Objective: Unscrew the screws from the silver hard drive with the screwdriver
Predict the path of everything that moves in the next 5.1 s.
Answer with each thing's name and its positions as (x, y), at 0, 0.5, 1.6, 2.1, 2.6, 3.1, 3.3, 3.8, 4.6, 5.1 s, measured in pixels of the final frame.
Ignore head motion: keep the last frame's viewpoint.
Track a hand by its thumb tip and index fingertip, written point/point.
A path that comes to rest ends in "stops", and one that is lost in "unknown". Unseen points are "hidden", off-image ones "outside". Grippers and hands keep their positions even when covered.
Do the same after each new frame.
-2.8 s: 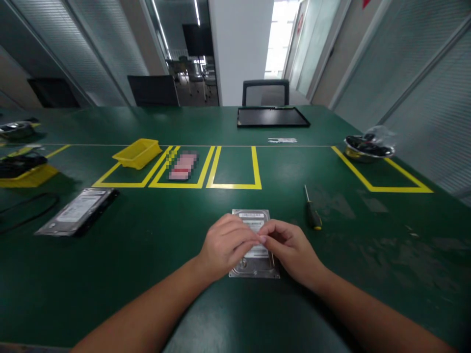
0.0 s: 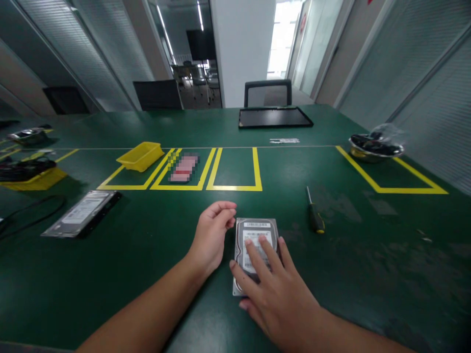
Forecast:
green and yellow screwdriver: (314, 214) (314, 214) (314, 214) (314, 214) (314, 214) (314, 214) (314, 214) (314, 214) (308, 199) (311, 203)
left hand: (235, 211)/(234, 206) (239, 214)/(238, 213) (240, 220)/(241, 220) (240, 219)/(241, 219) (240, 218)/(238, 219) (239, 219)/(239, 219) stops
right hand: (241, 304)/(231, 265) (243, 303)/(235, 256) (242, 300)/(233, 255) (242, 301)/(233, 256) (242, 300)/(233, 255) (242, 301)/(232, 257) (242, 302)/(233, 256) (274, 232)/(272, 232) (306, 219)/(309, 216) (307, 221)/(305, 216)

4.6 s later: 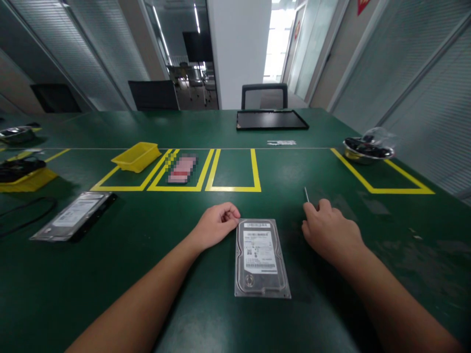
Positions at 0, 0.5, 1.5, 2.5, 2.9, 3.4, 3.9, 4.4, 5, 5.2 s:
green and yellow screwdriver: (308, 199) (310, 203) (315, 197) (288, 165) (275, 158) (255, 183) (242, 190) stops
right hand: (306, 219)/(308, 216) (306, 221)/(304, 216) (305, 214)/(312, 189) (301, 144)/(301, 122) (289, 140)/(286, 129) (264, 171)/(262, 166) (248, 181)/(249, 180) (247, 183)/(248, 180) (246, 183)/(247, 180) (245, 186)/(246, 184)

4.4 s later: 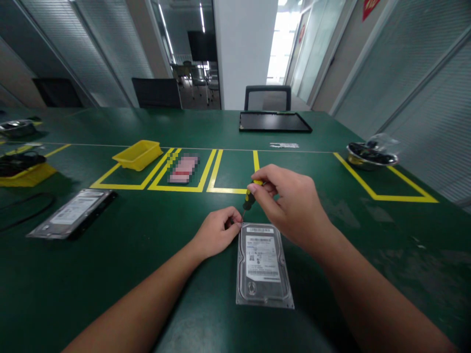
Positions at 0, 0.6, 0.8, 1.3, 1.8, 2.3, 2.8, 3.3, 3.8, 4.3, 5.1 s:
green and yellow screwdriver: (250, 198) (250, 199) (250, 199) (248, 200) (247, 199) (246, 198) (244, 198) (245, 202) (244, 203) (245, 201) (242, 206)
left hand: (239, 223)/(239, 226) (238, 224)/(240, 226) (238, 223)/(239, 226) (239, 226)/(240, 227) (241, 226)/(239, 227) (246, 230)/(240, 227) (239, 224)/(239, 226) stops
right hand: (253, 188)/(254, 184) (252, 188)/(253, 184) (251, 191)/(252, 189) (250, 190)/(249, 187) (249, 194)/(245, 186) (249, 192)/(243, 186) (250, 192)/(240, 188) (248, 195)/(241, 191) (246, 195)/(237, 189) (247, 193)/(238, 188) (243, 197)/(234, 190)

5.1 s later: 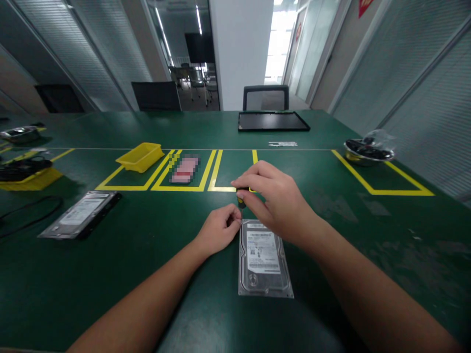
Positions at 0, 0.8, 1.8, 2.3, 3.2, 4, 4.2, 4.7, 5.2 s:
left hand: (239, 219)/(240, 222) (239, 218)/(240, 221) (251, 232)/(241, 221) stops
right hand: (242, 192)/(234, 186) (240, 192)/(233, 187) (244, 188)/(237, 187) (249, 186)/(239, 185) (246, 189)/(239, 181) (244, 189)/(240, 185) (248, 189)/(243, 185) (249, 190)/(237, 182) (247, 188)/(246, 189)

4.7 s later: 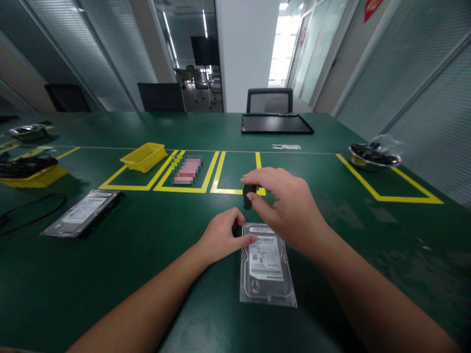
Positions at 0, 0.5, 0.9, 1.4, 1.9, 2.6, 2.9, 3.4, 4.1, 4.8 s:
left hand: (255, 237)/(243, 226) (255, 238)/(243, 226) (255, 237)/(243, 225) (254, 237)/(243, 225) (254, 237)/(242, 226) (254, 238)/(243, 226) (254, 237)/(242, 225) (249, 231)/(242, 226) (239, 223)/(241, 226) (239, 223)/(241, 226)
right hand: (254, 194)/(242, 186) (252, 192)/(251, 193) (249, 193)/(248, 189) (256, 192)/(245, 188) (252, 190)/(245, 185) (253, 191)/(242, 183) (250, 191)/(244, 185) (252, 193)/(240, 184) stops

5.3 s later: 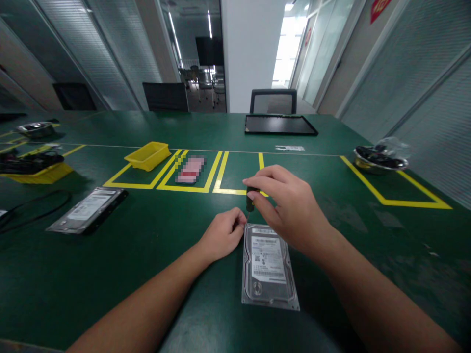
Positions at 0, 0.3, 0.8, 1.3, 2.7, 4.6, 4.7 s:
green and yellow screwdriver: (251, 201) (251, 202) (252, 201) (252, 202) (257, 199) hidden (350, 214)
left hand: (242, 224)/(244, 227) (241, 224)/(243, 227) (240, 223)/(244, 226) (240, 223)/(243, 227) (242, 224)/(245, 228) (260, 244)/(253, 220) (261, 244)/(252, 219)
right hand: (255, 193)/(244, 185) (255, 192)/(244, 184) (260, 194)/(246, 184) (256, 194)/(248, 185) (245, 195)/(265, 192) unknown

